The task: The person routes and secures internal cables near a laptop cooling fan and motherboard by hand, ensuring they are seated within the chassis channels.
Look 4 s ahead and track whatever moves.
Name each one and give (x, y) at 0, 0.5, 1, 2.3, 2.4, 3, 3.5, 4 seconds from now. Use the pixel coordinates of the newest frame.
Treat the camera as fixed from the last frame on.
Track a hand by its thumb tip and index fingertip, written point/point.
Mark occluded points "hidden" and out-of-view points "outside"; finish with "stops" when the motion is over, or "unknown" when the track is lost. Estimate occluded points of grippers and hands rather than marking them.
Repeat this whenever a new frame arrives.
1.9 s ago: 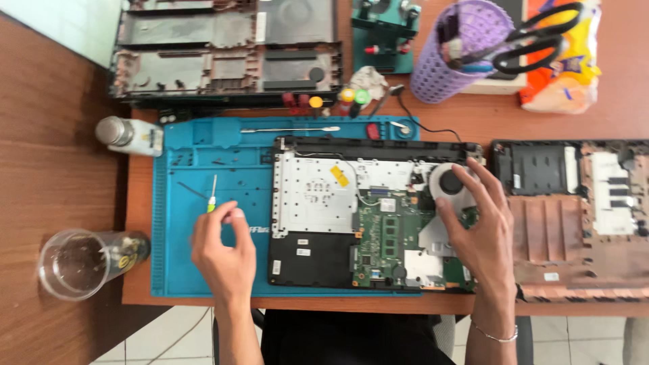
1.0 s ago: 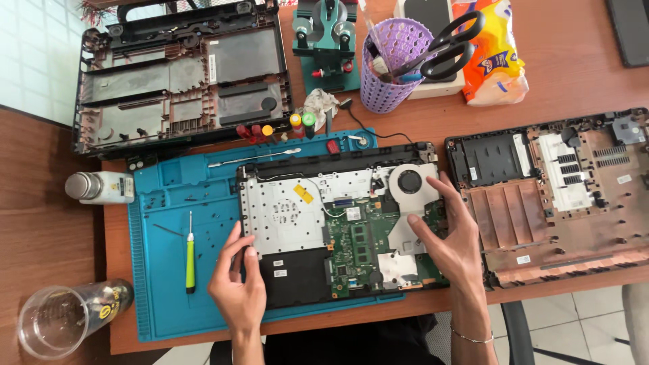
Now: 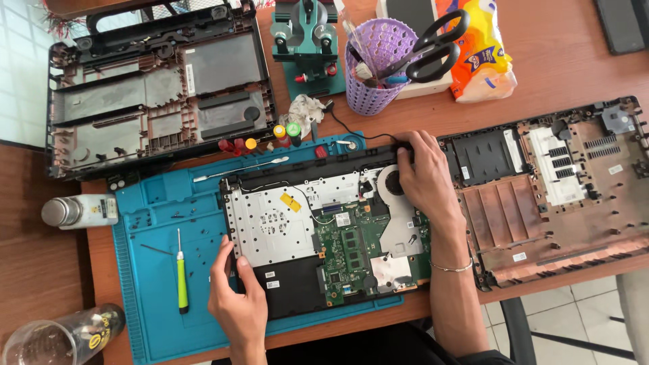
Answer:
thin black laptop cable: (365, 137) (367, 143) (362, 139) (404, 146) (404, 145) (410, 139) (415, 136) (415, 133)
left hand: (240, 258)/(227, 243) (240, 258)/(228, 244) (240, 258)/(229, 243) (382, 158)/(383, 146) (383, 153)/(384, 144) (377, 154)/(392, 144) (387, 154)/(397, 149) (387, 155)/(401, 150)
right hand: (403, 148)/(398, 137) (420, 149)/(404, 139) (419, 156)/(401, 147) (422, 147)/(410, 138) (421, 147)/(410, 135) (422, 146)/(410, 141) (422, 146)/(414, 133) (422, 145)/(415, 133)

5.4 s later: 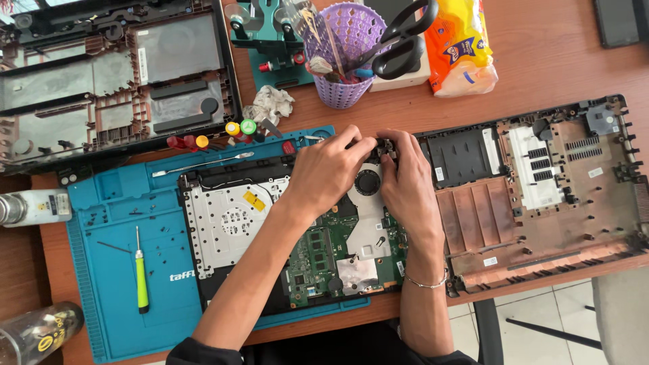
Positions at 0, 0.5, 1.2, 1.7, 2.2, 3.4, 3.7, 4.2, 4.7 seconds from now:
thin black laptop cable: (373, 149) (372, 149) (374, 148) (371, 151) (367, 153) (344, 167) (342, 166) (351, 160) (351, 161)
left hand: (365, 153)/(371, 144) (361, 154)/(363, 151) (367, 155)/(368, 154) (353, 155)/(366, 152) (347, 164)/(363, 163) (312, 177)/(330, 168) (311, 179)/(328, 173) (328, 179)/(350, 160) (331, 179)/(348, 164)
right hand: (387, 155)/(383, 134) (385, 157)/(383, 134) (386, 157)/(384, 132) (386, 158)/(385, 133) (376, 157)/(380, 136) stops

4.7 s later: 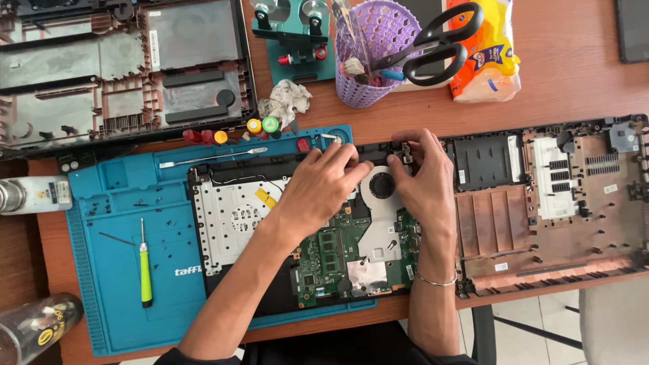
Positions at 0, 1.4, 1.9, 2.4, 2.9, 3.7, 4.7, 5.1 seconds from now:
left hand: (348, 178)/(367, 164) (336, 159)/(352, 146) (344, 169)/(363, 162) (355, 174)/(371, 162) (358, 178)/(367, 162) (356, 174)/(364, 162) (341, 165)/(344, 162) (350, 175)/(355, 160)
right hand: (392, 159)/(399, 138) (396, 162)/(390, 155) (400, 164)/(389, 158) (402, 164)/(388, 157) (400, 162)/(391, 156) (402, 166)/(385, 158) stops

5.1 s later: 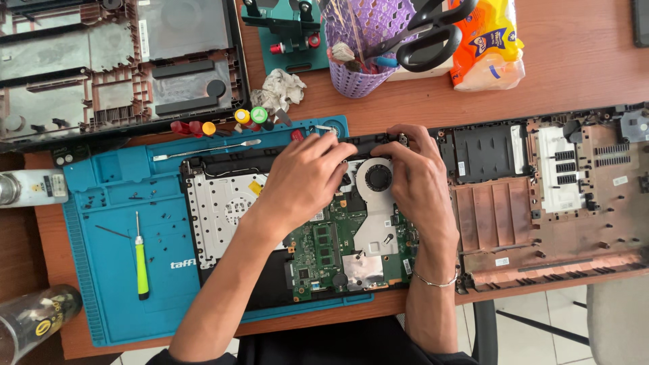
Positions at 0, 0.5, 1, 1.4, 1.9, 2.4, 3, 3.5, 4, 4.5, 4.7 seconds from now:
thin black laptop cable: (359, 156) (360, 156) (370, 154) (375, 152) (372, 153) (365, 154) (368, 154) (354, 152) (346, 158) (343, 158) (340, 160)
left hand: (345, 167)/(349, 153) (339, 169)/(347, 163) (339, 169)/(361, 159) (352, 167)/(356, 161) (340, 168)/(365, 158) (342, 170)/(356, 160) (345, 166)/(360, 157) (333, 157)/(342, 148) (314, 168)/(332, 157) (319, 165)/(328, 156) (315, 174)/(319, 161)

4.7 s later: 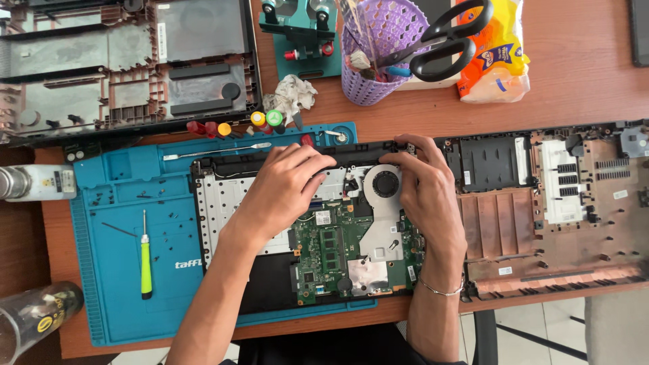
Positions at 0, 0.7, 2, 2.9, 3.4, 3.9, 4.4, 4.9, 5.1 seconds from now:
thin black laptop cable: (350, 164) (349, 164) (346, 166) (342, 167) (342, 166) (358, 163) (364, 162) (381, 170) (378, 162)
left hand: (325, 177)/(330, 164) (309, 177)/(328, 161) (313, 187)/(326, 169) (320, 196)/(323, 190) (330, 199)/(322, 184) (342, 176)/(353, 164) (344, 169)/(354, 157) (362, 187)/(371, 179) (362, 173)/(370, 165)
right hand: (408, 165)/(386, 157) (405, 168)/(383, 156) (381, 180)/(370, 158) (380, 177)/(363, 160) (382, 176)/(366, 161) (386, 180)/(364, 161) (408, 163)/(400, 136) (402, 166)/(399, 142) (406, 161)/(412, 137)

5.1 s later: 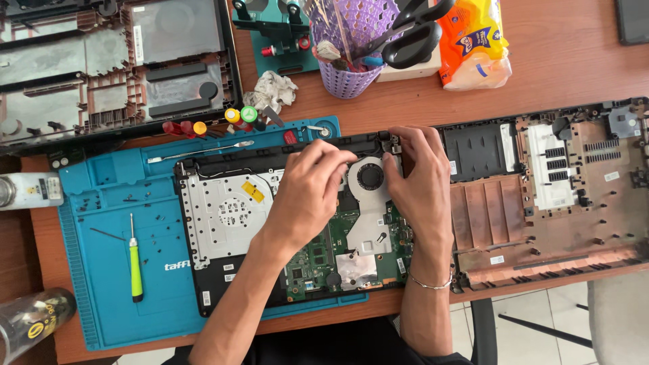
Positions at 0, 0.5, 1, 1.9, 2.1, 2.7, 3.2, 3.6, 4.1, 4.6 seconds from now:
thin black laptop cable: (361, 156) (352, 140) (347, 155) (341, 161) (338, 160) stops
left hand: (345, 168)/(353, 160) (331, 144)/(337, 131) (321, 160)/(331, 150) (334, 186)/(320, 180) (330, 180)/(319, 181) (333, 187)/(319, 189) (329, 183)/(322, 181) stops
right hand: (389, 154)/(394, 128) (386, 153)/(391, 135) (395, 153)/(390, 135) (368, 163)/(365, 146) (357, 163)/(358, 150) (350, 166)/(354, 154) (347, 169)/(355, 140) stops

